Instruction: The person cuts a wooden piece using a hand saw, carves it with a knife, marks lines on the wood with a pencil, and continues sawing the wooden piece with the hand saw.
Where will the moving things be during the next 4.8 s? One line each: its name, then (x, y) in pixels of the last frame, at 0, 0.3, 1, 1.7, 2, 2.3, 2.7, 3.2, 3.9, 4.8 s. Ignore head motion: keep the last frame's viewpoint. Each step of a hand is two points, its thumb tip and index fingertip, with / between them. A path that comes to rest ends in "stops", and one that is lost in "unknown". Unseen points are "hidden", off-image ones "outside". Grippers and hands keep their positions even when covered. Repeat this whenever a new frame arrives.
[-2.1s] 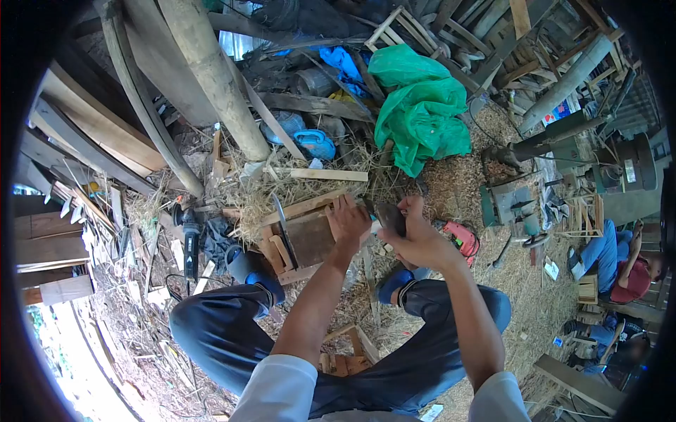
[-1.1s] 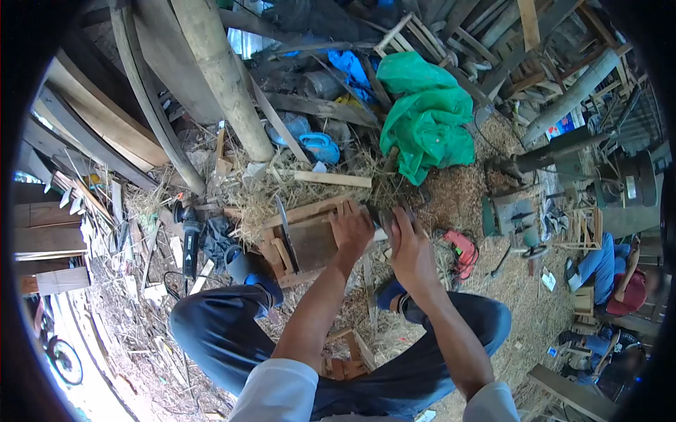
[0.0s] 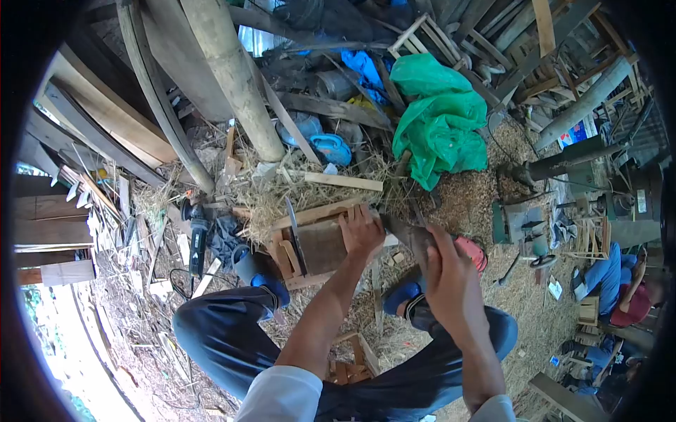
hand saw with dark wooden handle: (409, 236) (407, 232) (407, 230) (394, 227) (395, 223) (415, 241) (414, 235) (414, 235) (414, 241) (409, 228)
right hand: (427, 251)/(428, 227) (433, 243)/(433, 222) (424, 244)/(425, 224) (409, 246)/(409, 226) (410, 259)/(416, 238) (444, 253)/(444, 233) (436, 245)/(437, 229) (435, 235)/(433, 221) (439, 253)/(439, 234) (424, 226)/(421, 215)

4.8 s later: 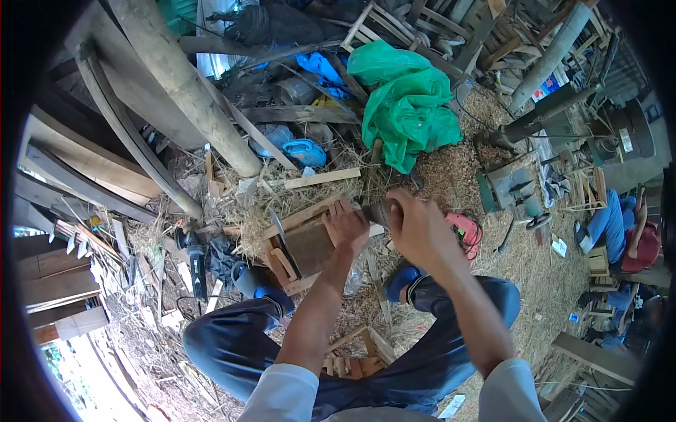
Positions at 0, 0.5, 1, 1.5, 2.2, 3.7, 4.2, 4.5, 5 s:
hand saw with dark wooden handle: (379, 213) (377, 215) (371, 213) (376, 211) (383, 220) (390, 230) (373, 215) (387, 229) (377, 219)
right hand: (393, 208)/(390, 197) (390, 223)/(389, 211) (395, 233)/(393, 215) (390, 211)/(390, 200) (406, 221)/(405, 206) (414, 247)/(412, 224) (385, 244)/(389, 224) (416, 248)/(414, 227) (388, 244)/(390, 225)

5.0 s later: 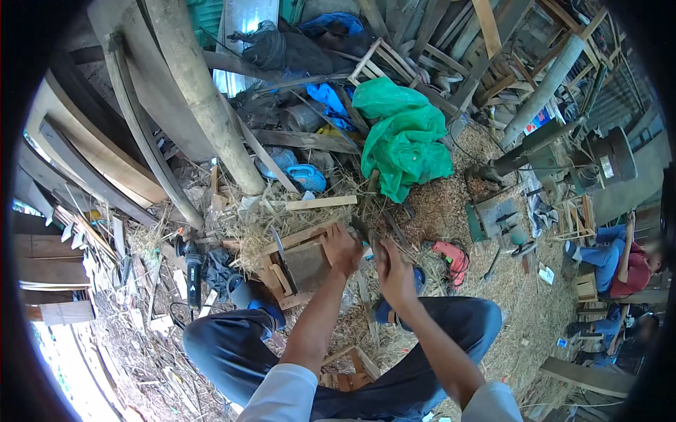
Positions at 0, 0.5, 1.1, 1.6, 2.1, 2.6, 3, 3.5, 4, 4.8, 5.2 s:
hand saw with dark wooden handle: (372, 241) (367, 234) (371, 239) (368, 229) (373, 235) (394, 216) (406, 251) (397, 254) (377, 234) (389, 255) (375, 222)
right hand: (380, 263)/(383, 247) (379, 222)/(377, 221) (387, 285)/(391, 268) (376, 216)/(379, 213) (379, 277)/(385, 259) (414, 234)/(418, 220) (431, 269)/(433, 252) (422, 275)/(425, 254) (389, 236)/(393, 225) (408, 291)/(413, 269) (384, 221)/(383, 207)

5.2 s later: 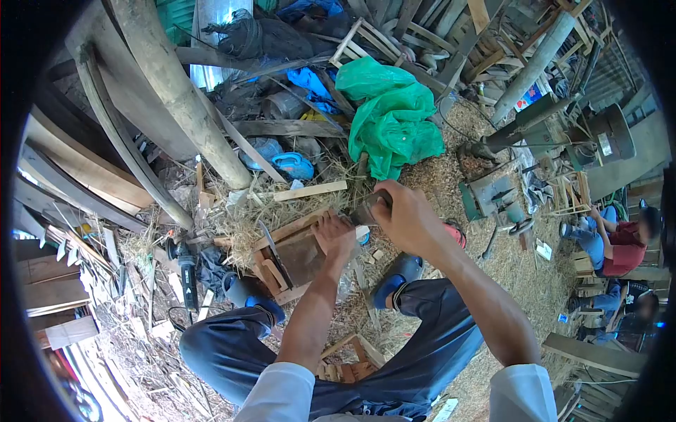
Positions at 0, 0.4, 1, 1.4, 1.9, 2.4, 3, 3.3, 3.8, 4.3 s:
hand saw with dark wooden handle: (367, 210) (354, 214) (377, 240) (352, 219) (366, 235) (362, 216) (369, 228) (363, 219) (357, 212) (369, 214)
right hand: (376, 209)/(374, 193) (363, 205)/(365, 195) (389, 265)/(395, 245) (361, 218)/(365, 208) (387, 251)/(388, 231) (372, 200)/(377, 194) (390, 239)/(391, 224) (378, 222)/(379, 209) (358, 207)/(360, 215) (378, 245)/(390, 224)

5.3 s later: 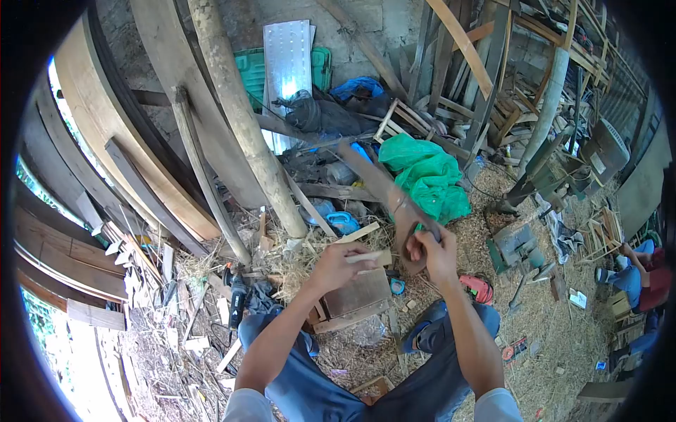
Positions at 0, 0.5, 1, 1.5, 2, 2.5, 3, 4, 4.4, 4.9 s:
hand saw with dark wooden handle: (389, 194) (374, 202) (361, 209) (359, 210) (355, 208) (355, 209) (364, 209) (417, 243) (386, 249) (405, 261)
small pale wooden block: (369, 258) (366, 246) (352, 224) (351, 226) (349, 226) (355, 238) (354, 239) (372, 276) (366, 277) (356, 288)
left hand: (373, 265)/(367, 254) (368, 255)/(363, 245) (349, 227)/(346, 222) (347, 228)/(344, 221) (352, 234)/(350, 222) (356, 239)/(353, 228) (352, 236)/(353, 224) (372, 283)/(371, 270) (360, 288)/(360, 274) (347, 298)/(348, 284)
right hand: (418, 231)/(412, 229) (393, 233)/(394, 224) (377, 241)/(384, 219) (377, 244)/(384, 220) (372, 244)/(379, 217) (370, 245)/(381, 218) (384, 240)/(391, 218) (433, 264)/(437, 254) (412, 260)/(414, 256) (427, 277)/(429, 276)

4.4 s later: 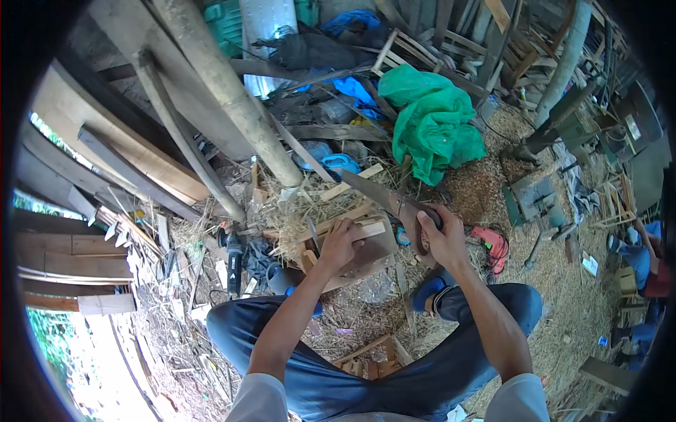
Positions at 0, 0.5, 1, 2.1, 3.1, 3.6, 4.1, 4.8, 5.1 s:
hand saw with dark wooden handle: (389, 202) (413, 210) (406, 217) (396, 219) stops
small pale wooden block: (369, 230) (357, 243) (346, 246) (346, 246) (346, 246) (360, 240) (332, 244) (339, 259) (339, 257)
knife with black handle: (314, 235) (314, 235) (314, 235) (313, 249) (313, 231) (393, 209) (368, 235) (349, 275) (345, 265)
left hand: (361, 244)/(360, 227) (347, 256)/(347, 239) (307, 244)/(308, 236) (311, 243)/(305, 240) (289, 208)/(293, 209) (365, 245)/(362, 228) (333, 251)/(325, 247) (338, 264)/(334, 262) (337, 262)/(331, 260)
right hand: (422, 214)/(424, 209) (439, 230)/(440, 228) (428, 244)/(434, 235) (344, 248)/(338, 232) (317, 249)/(322, 245) (385, 215)/(393, 217) (359, 238)/(366, 241) (369, 290)/(370, 278) (362, 277)/(362, 268)

